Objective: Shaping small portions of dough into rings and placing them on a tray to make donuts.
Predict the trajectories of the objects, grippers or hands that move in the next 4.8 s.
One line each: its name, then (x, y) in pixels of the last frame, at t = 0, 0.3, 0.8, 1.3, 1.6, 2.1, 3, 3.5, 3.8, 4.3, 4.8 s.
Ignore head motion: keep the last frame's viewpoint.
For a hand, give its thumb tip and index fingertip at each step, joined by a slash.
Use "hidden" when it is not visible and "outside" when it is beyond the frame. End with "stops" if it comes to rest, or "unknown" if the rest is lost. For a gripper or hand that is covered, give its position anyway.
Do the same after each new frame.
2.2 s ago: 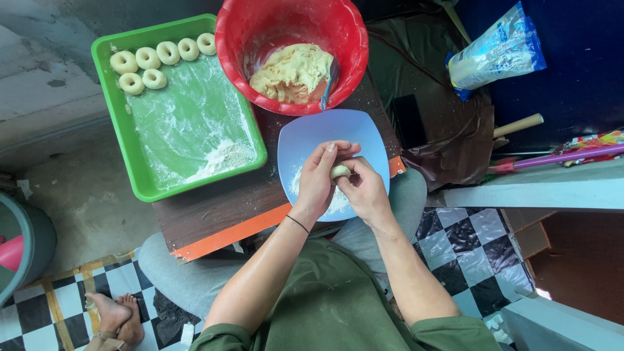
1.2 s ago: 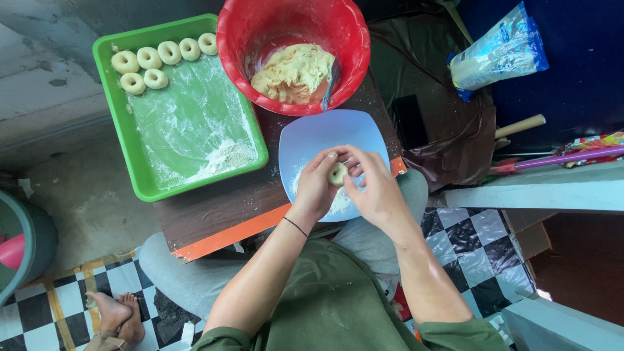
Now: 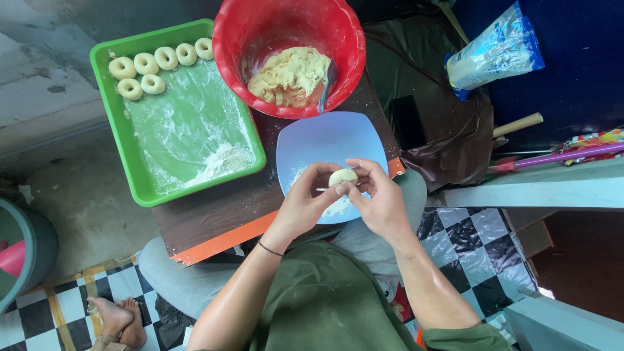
small dough ring: (342, 178) (338, 178) (335, 180) (337, 179) (337, 182) (324, 184) (329, 179) (332, 177) (334, 180) (338, 185) (346, 181)
left hand: (344, 184)/(340, 169) (335, 177)/(334, 166) (332, 181)/(333, 164) (335, 179)/(338, 169) (325, 175)/(334, 161) (315, 158)/(338, 157) (331, 160)/(344, 172) (345, 170)/(354, 171) (341, 167)/(356, 166) (336, 170)/(354, 174) (368, 179)/(368, 169)
right hand: (347, 185)/(350, 163) (344, 189)/(345, 166) (344, 184)/(344, 168) (338, 189)/(346, 170) (339, 191)/(343, 172) (325, 200)/(329, 177) (330, 207)/(319, 184) (335, 209)/(332, 189) (340, 210)/(328, 179) (334, 220)/(333, 183) (342, 207)/(349, 209)

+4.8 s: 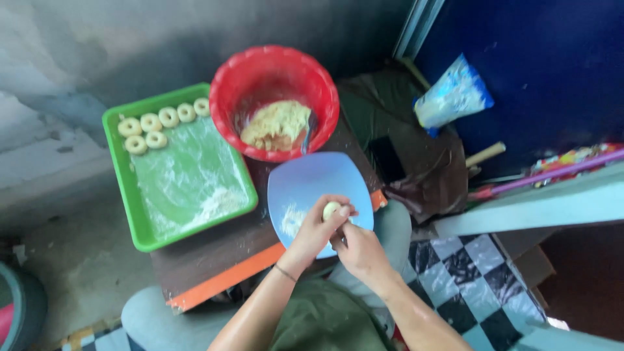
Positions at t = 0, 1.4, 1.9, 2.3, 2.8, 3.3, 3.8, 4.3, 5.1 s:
small dough ring: (331, 211) (334, 188) (327, 196) (327, 201) (326, 207) (315, 210) (324, 203) hidden hidden
left hand: (349, 205)/(350, 198) (325, 188)/(324, 168) (328, 199)/(324, 177) (321, 210)/(324, 185) (318, 212)/(325, 192) (304, 195)/(323, 188) (312, 196)/(327, 182) (308, 193)/(320, 202) (316, 195)/(325, 205)
right hand: (331, 236)/(338, 238) (344, 195)/(344, 172) (332, 206)/(333, 195) (336, 206)/(333, 192) (334, 210)/(333, 192) (327, 210)/(329, 194) (317, 215)/(321, 206) (314, 235)/(305, 214) (313, 236)/(305, 223)

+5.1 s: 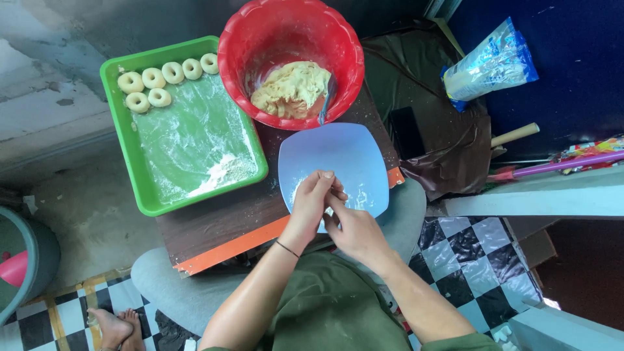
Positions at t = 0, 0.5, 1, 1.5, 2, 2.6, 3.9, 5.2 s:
small dough ring: hidden (327, 188) (330, 187) (334, 187) (330, 182) (325, 178) (342, 186) (334, 175)
left hand: (332, 174)/(341, 185) (328, 174)/(339, 183) (324, 171)/(335, 182) (334, 187)/(336, 174) (332, 186)/(332, 164) (324, 182)/(323, 158) (329, 177)/(341, 162) (323, 177)/(333, 160)
right hand: (326, 218)/(318, 203) (326, 218)/(320, 203) (321, 210)/(310, 196) (336, 192)/(339, 179) (342, 182)/(340, 165) (337, 193)/(340, 179) (354, 179)/(345, 165) (348, 182)/(345, 163)

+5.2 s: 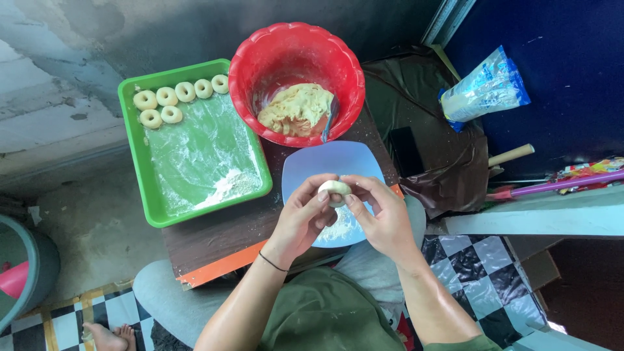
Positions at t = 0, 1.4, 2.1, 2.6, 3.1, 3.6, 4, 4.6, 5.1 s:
small dough ring: (334, 190) (325, 174) (327, 189) (329, 190) (337, 197) (339, 190) (347, 188) (344, 200) (338, 196)
left hand: (323, 192)/(333, 176) (325, 179)/(329, 160) (323, 167)/(338, 178) (332, 167)/(346, 177) (331, 172)/(351, 168) (341, 186)/(338, 180) (346, 191)/(343, 186) (335, 188)/(340, 203) (325, 177)/(338, 192)
right hand: (348, 197)/(345, 178) (326, 188)/(330, 175) (322, 200)/(323, 189) (329, 208)/(329, 197) (336, 202)/(339, 190) (343, 199)/(341, 167) (353, 192)/(351, 165) (353, 194)/(343, 181) (348, 193)/(341, 179)

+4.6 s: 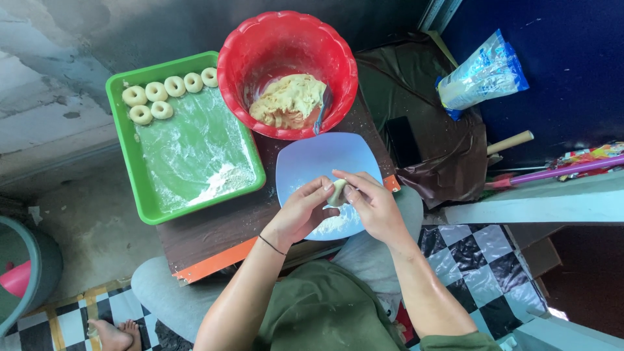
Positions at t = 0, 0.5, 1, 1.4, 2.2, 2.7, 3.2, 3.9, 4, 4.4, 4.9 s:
small dough ring: (337, 192) (331, 188) (337, 183) (336, 186) (337, 191) (336, 189) (335, 188) (327, 178) (328, 173) (332, 173) (327, 177)
left hand: (329, 180)/(334, 195) (317, 169)/(332, 184) (330, 178)/(332, 167) (325, 179)/(333, 167) (325, 182)/(337, 170) (323, 183)/(333, 169) (324, 183)/(333, 174) (322, 174)/(326, 169) (324, 173)/(325, 166) (325, 174)/(329, 165) (319, 171)/(327, 162)
right hand: (346, 186)/(337, 173) (341, 185)/(334, 171) (345, 185)/(346, 168) (346, 184)/(346, 167) (347, 191)/(343, 176) (349, 191)/(347, 173) (346, 188)/(341, 173) (335, 188)/(336, 179) (330, 192)/(331, 179) (330, 188)/(333, 176) (318, 190)/(322, 181)

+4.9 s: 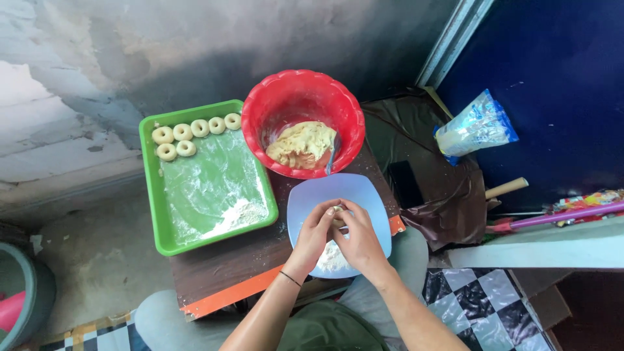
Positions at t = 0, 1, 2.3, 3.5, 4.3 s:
small dough ring: (337, 214) (207, 140) (204, 145) stops
light blue spatula: (332, 155) (332, 155) (332, 155) (365, 148) (352, 149)
left hand: (331, 208)/(338, 200) (211, 167)/(202, 151) (301, 198)/(335, 179) (323, 163)/(329, 151) (327, 147)/(332, 144)
right hand: (329, 226)/(332, 217) (206, 152)/(207, 142) (319, 238)/(318, 194) (379, 171)/(378, 156) (357, 175)/(350, 169)

